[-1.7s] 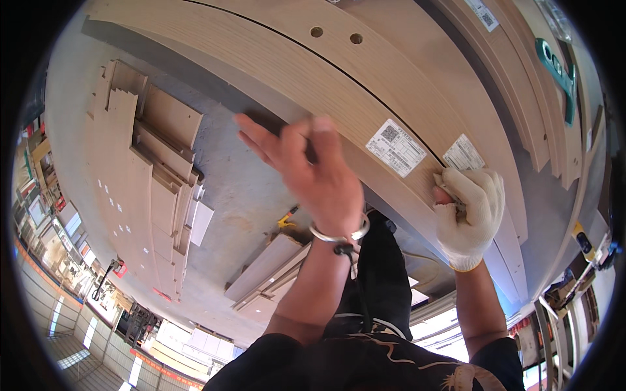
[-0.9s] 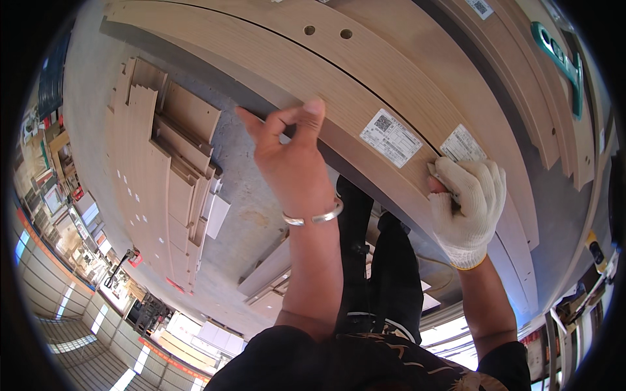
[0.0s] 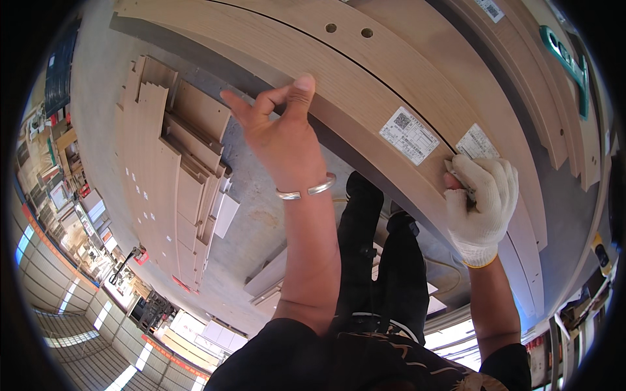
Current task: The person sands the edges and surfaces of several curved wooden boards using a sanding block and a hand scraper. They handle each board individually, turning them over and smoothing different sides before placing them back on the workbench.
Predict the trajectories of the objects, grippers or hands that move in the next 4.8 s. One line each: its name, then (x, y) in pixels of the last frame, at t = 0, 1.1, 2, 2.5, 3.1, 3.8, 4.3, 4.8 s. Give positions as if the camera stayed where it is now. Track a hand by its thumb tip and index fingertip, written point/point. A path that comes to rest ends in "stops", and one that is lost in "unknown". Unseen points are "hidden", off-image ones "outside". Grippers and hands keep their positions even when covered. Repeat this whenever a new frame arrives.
small folded sanding piece: (457, 175) (474, 181) (309, 70) (320, 68) (398, 96) (388, 95) (387, 91) (382, 74)
left hand: (305, 78)/(295, 88) (252, 46)/(248, 59) (373, 106)/(316, 70) (364, 105)/(317, 74) (299, 71)/(296, 79) (309, 79)/(308, 95) (325, 96)/(322, 115) (360, 141)/(344, 145)
right hand: (453, 177)/(457, 164) (473, 187)/(476, 166) (311, 79)/(294, 59) (331, 82)/(314, 56) (396, 107)/(386, 78) (384, 101)/(375, 74) (379, 94)/(372, 70) (369, 84)/(369, 67)

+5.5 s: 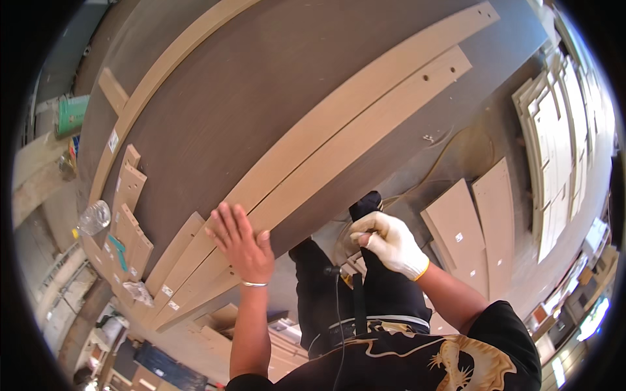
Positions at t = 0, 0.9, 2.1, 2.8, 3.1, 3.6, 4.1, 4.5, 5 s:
small folded sanding piece: (360, 233) (348, 196) (272, 224) (274, 223) (265, 230) (257, 237) (255, 239) (249, 243) (261, 235)
left hand: (267, 230)/(235, 202) (188, 268)/(171, 264) (176, 262)/(163, 253) stops
right hand: (360, 238)/(353, 230) (358, 196)/(331, 191) (283, 221)/(266, 225) (282, 221)/(266, 225) (274, 229)/(260, 232) (266, 233)/(250, 239) (262, 237)/(248, 242) (257, 241)/(245, 246) (270, 233)/(253, 237)

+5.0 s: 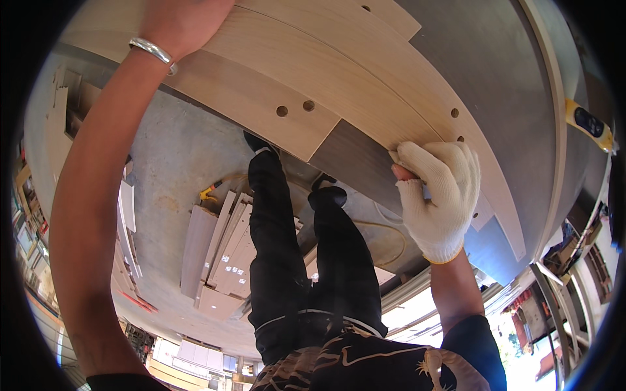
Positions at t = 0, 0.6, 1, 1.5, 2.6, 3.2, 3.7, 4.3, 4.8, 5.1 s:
small folded sanding piece: (395, 156) (415, 151) (488, 195) (477, 205) (476, 207) (478, 204) (433, 201) (422, 188) (419, 190) (482, 207)
long wooden board with two end holes: (297, 59) (297, 59) (297, 59) (297, 59) (297, 59) (297, 59) (300, 75) (303, 72) (308, 75) (328, 79)
left hand: outside outside (336, 142)/(335, 156) (359, 137)/(356, 157) (422, 185)/(409, 199) (412, 177)/(399, 189) (372, 143)/(370, 148) (376, 140)/(381, 145) (381, 144)/(379, 151) (412, 170)/(401, 183)
right hand: (394, 167)/(398, 150) (425, 165)/(429, 148) (485, 204)/(494, 187) (468, 205)/(488, 199) (464, 207)/(485, 201) (467, 202)/(487, 198) (433, 214)/(449, 200) (424, 204)/(434, 186) (421, 209)/(433, 189) (471, 207)/(490, 198)

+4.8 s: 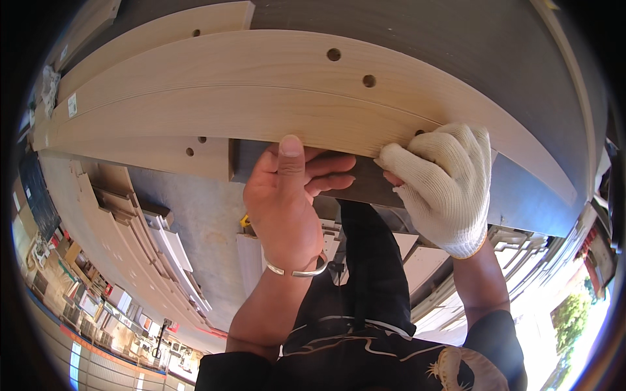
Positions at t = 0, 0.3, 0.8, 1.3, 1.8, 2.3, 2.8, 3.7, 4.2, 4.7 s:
small folded sanding piece: (381, 163) (480, 156) (466, 159) (464, 161) (401, 173) (348, 150) (347, 149) (483, 159) (528, 193) (522, 202)
long wooden board with two end holes: (199, 112) (199, 112) (200, 109) (195, 112) (195, 112) (194, 109) (196, 108) (195, 112) (188, 114) (226, 107)
left hand: (289, 136)/(310, 140) (351, 145)/(357, 163) (426, 163)/(420, 180) (365, 151)/(371, 170) (312, 147)/(328, 146) (290, 132)/(320, 131) (291, 130)/(322, 133) (392, 153)/(391, 177) (331, 145)/(350, 166) (421, 159)/(413, 179)
right hand: (400, 185)/(391, 158) (468, 161)/(484, 140) (452, 167)/(475, 144) (451, 171)/(472, 148) (410, 184)/(417, 160) (362, 166)/(353, 142) (365, 165)/(351, 140) (464, 164)/(487, 147) (524, 214)/(524, 180) (527, 221)/(520, 192)

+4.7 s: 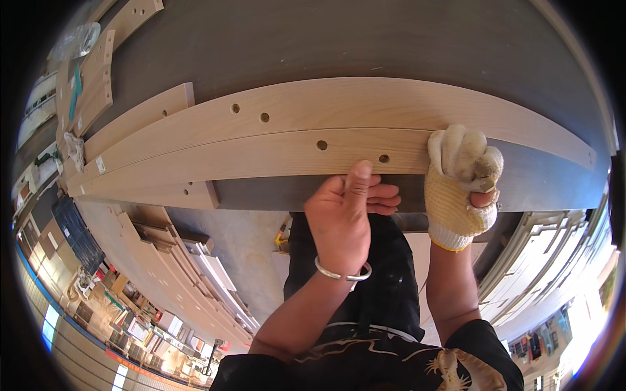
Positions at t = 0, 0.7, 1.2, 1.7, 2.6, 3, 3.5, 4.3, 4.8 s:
small folded sanding piece: (484, 183) (449, 186) (425, 189) (323, 135) (294, 134) (298, 131) (375, 129) (268, 134) (197, 144)
long wooden board with two end holes: (188, 164) (204, 182) (209, 189) (223, 188) stops
left hand: (363, 162)/(374, 182) (329, 185)/(354, 197) (162, 136)/(154, 113) (198, 138)/(186, 102) (195, 145)/(182, 97) (184, 152)/(180, 97) (193, 143)/(185, 97) (189, 176)/(183, 149) (152, 183)/(141, 160)
right hand: (493, 205)/(481, 171) (454, 271)/(439, 245) (425, 194)/(429, 178) (337, 141)/(321, 123) (315, 138)/(289, 126) (318, 134)/(290, 122) (392, 136)/(373, 117) (287, 138)/(255, 125) (210, 147)/(188, 141)

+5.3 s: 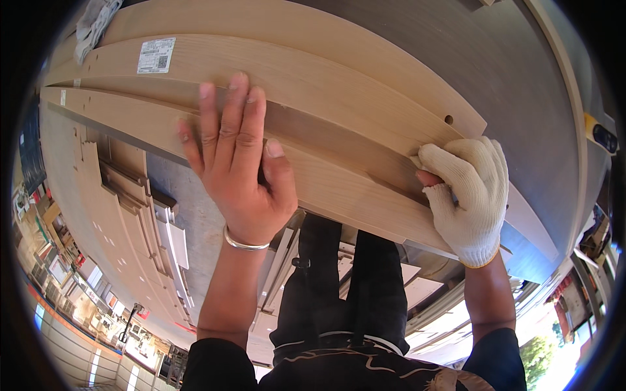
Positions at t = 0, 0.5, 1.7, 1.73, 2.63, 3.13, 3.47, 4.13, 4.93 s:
small folded sanding piece: (418, 162) (369, 134) (308, 108) (307, 108) (241, 87) (221, 82) (318, 80) (457, 116) (447, 117)
left hand: (264, 139)/(257, 86) (214, 121)/(209, 73) (228, 128)/(222, 75) (229, 128)/(221, 74) (239, 125)/(208, 75) (240, 123)/(207, 75) (234, 123)/(207, 74) (331, 155)/(326, 106) (363, 166)/(361, 124)
right hand: (421, 174)/(421, 157) (386, 157)/(379, 138) (328, 128)/(306, 107) (325, 126)/(303, 105) (255, 100)/(242, 86) (244, 97)/(233, 84) (339, 94)/(324, 71) (462, 126)/(463, 110) (445, 124)/(449, 112)

